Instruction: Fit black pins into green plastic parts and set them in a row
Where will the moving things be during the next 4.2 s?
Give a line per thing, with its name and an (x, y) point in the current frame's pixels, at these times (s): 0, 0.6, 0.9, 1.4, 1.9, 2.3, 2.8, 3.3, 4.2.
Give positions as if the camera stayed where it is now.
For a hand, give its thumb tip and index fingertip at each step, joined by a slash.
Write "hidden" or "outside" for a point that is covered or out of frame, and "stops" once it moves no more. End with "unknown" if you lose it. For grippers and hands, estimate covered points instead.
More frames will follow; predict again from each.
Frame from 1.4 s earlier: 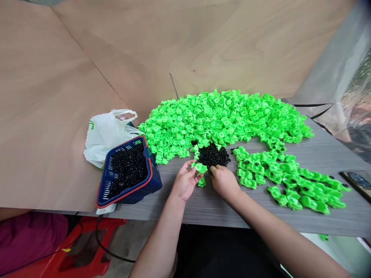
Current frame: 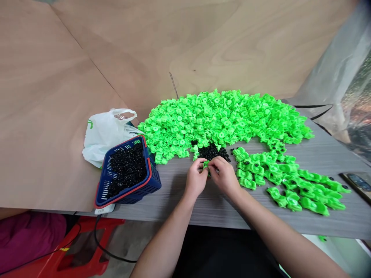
green plastic part: (206, 164) (206, 165) (206, 169) (206, 169) (207, 171) (229, 163) (272, 161) hidden hidden
green plastic part: (196, 155) (196, 155) (196, 155) (196, 155) (196, 155) (196, 155) (193, 156) (191, 160) (201, 161)
left hand: (209, 168)/(209, 161) (210, 169)/(209, 163) (207, 165)/(207, 164) (206, 165)/(206, 163) (206, 167)/(204, 164) (204, 163)/(202, 166) (198, 157)/(194, 155) (195, 162)/(191, 161) (205, 163)/(203, 155)
right hand: (212, 166)/(208, 168) (211, 166)/(207, 169) (210, 168)/(205, 170) (210, 169)/(209, 166) (210, 170)/(207, 166) (226, 167)/(228, 161) (270, 164)/(269, 155) (229, 177)/(228, 177) (212, 168)/(214, 170)

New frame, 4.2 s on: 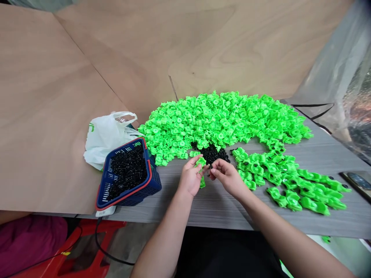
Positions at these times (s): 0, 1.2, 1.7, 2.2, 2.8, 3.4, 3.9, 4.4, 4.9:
green plastic part: (201, 162) (209, 169) stops
left hand: (205, 164)/(202, 156) (215, 175)/(212, 162) (210, 168)/(211, 162) (210, 168)/(211, 162) (210, 169)/(212, 161) (212, 171)/(213, 163) (212, 170)/(213, 163) (211, 169)/(214, 164) (211, 171)/(214, 165)

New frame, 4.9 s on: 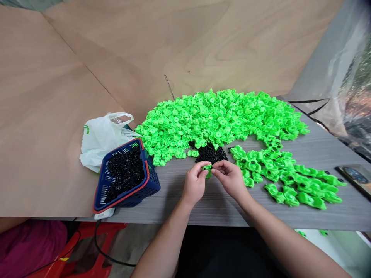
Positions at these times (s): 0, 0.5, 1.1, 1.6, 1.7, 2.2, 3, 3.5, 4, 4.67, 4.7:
green plastic part: (208, 170) (201, 167) (199, 169) (202, 170) (203, 170) (205, 170) (205, 169) (206, 169) (206, 170) (192, 171) (193, 171)
left hand: (208, 170)/(211, 164) (206, 168)/(201, 161) (200, 169)/(193, 169) (206, 169)/(204, 161) (207, 169)/(205, 162) (206, 168)/(207, 161) (206, 167)/(207, 162) (206, 168)/(206, 163) (208, 171)/(207, 165) (194, 166)/(194, 161) (193, 165)/(194, 162)
right hand: (211, 170)/(213, 168) (215, 167)/(215, 165) (221, 172)/(221, 174) (215, 166)/(216, 167) (213, 167)/(213, 166) (211, 169)/(206, 169) (211, 170)/(206, 171) (209, 169)/(209, 164) (210, 170)/(208, 167) (217, 177)/(215, 177) (217, 177)/(215, 178)

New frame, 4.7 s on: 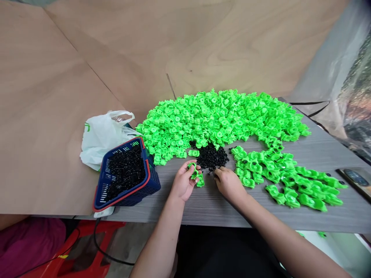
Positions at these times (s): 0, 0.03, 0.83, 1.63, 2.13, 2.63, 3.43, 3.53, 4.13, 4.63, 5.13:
green plastic part: (194, 171) (194, 171) (212, 168) hidden hidden hidden hidden hidden hidden hidden hidden
green plastic part: (194, 153) (194, 153) (194, 153) (195, 155) (189, 153) (206, 164) (210, 168) (211, 171) (203, 167) stops
black pin: hidden hidden hidden (220, 186) (220, 186) (220, 186) (220, 186) (220, 186) hidden hidden (211, 172)
left hand: (195, 165)/(195, 161) (195, 165)/(195, 161) (212, 170)/(213, 161) (193, 160)/(194, 158) (196, 157)/(188, 148) (214, 170)/(209, 157) (216, 172)/(215, 163) (214, 169)/(215, 165) (203, 162)/(206, 162) stops
right hand: (217, 177)/(216, 177) (218, 177)/(216, 178) (210, 173)/(215, 180) (253, 151)/(251, 149) (224, 171)/(224, 166) (222, 163)/(224, 160) (216, 167)/(214, 169) (216, 169)/(213, 170) (228, 206)/(226, 207) (221, 190)/(221, 194) (217, 173)/(216, 167)

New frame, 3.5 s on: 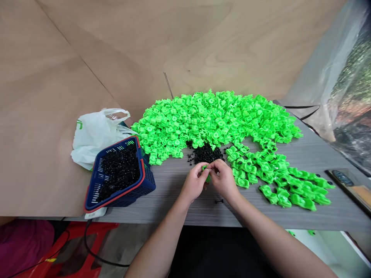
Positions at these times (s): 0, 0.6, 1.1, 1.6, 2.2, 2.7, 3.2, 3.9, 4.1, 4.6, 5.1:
green plastic part: (206, 171) (199, 168) (199, 169) (198, 168) (201, 171) (201, 169) (204, 169) stops
black pin: (219, 202) hidden hidden (207, 173) (217, 164) (214, 162) (210, 165) hidden hidden hidden hidden
left hand: (209, 170)/(211, 165) (199, 163)/(202, 162) (199, 162)/(200, 161) (199, 163)/(201, 162) (204, 170)/(200, 166) (206, 169)/(204, 160) (206, 167)/(205, 159) (204, 165)/(206, 161) stops
right hand: (212, 169)/(209, 171) (223, 206)/(221, 207) (217, 191)/(216, 195) (213, 173)/(212, 168) (218, 160)/(221, 162) (216, 161)/(214, 159) (212, 165)/(212, 163) (210, 167)/(206, 168) (210, 167)/(205, 168) (208, 170)/(206, 166) (210, 168)/(208, 168)

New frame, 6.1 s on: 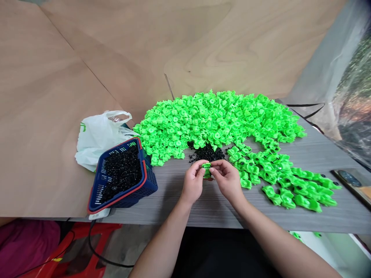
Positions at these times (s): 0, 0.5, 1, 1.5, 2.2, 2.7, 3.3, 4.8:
green plastic part: (206, 170) (200, 168) (191, 169) (201, 173) (226, 158) (250, 157) hidden hidden
green plastic part: (197, 183) (197, 183) (197, 183) (197, 183) (197, 183) (196, 172) (202, 176) (207, 183)
left hand: (206, 167)/(208, 163) (205, 168)/(201, 163) (196, 169)/(193, 166) (204, 172)/(202, 168) (206, 179)/(196, 162) (200, 172)/(196, 163) (212, 177)/(208, 167) (210, 176)/(212, 171)
right hand: (211, 168)/(212, 166) (211, 164)/(210, 163) (210, 180)/(207, 179) (209, 167)/(208, 169) (225, 161)/(229, 154) (244, 155)/(247, 150) (224, 166)/(224, 167) (215, 178)/(206, 177)

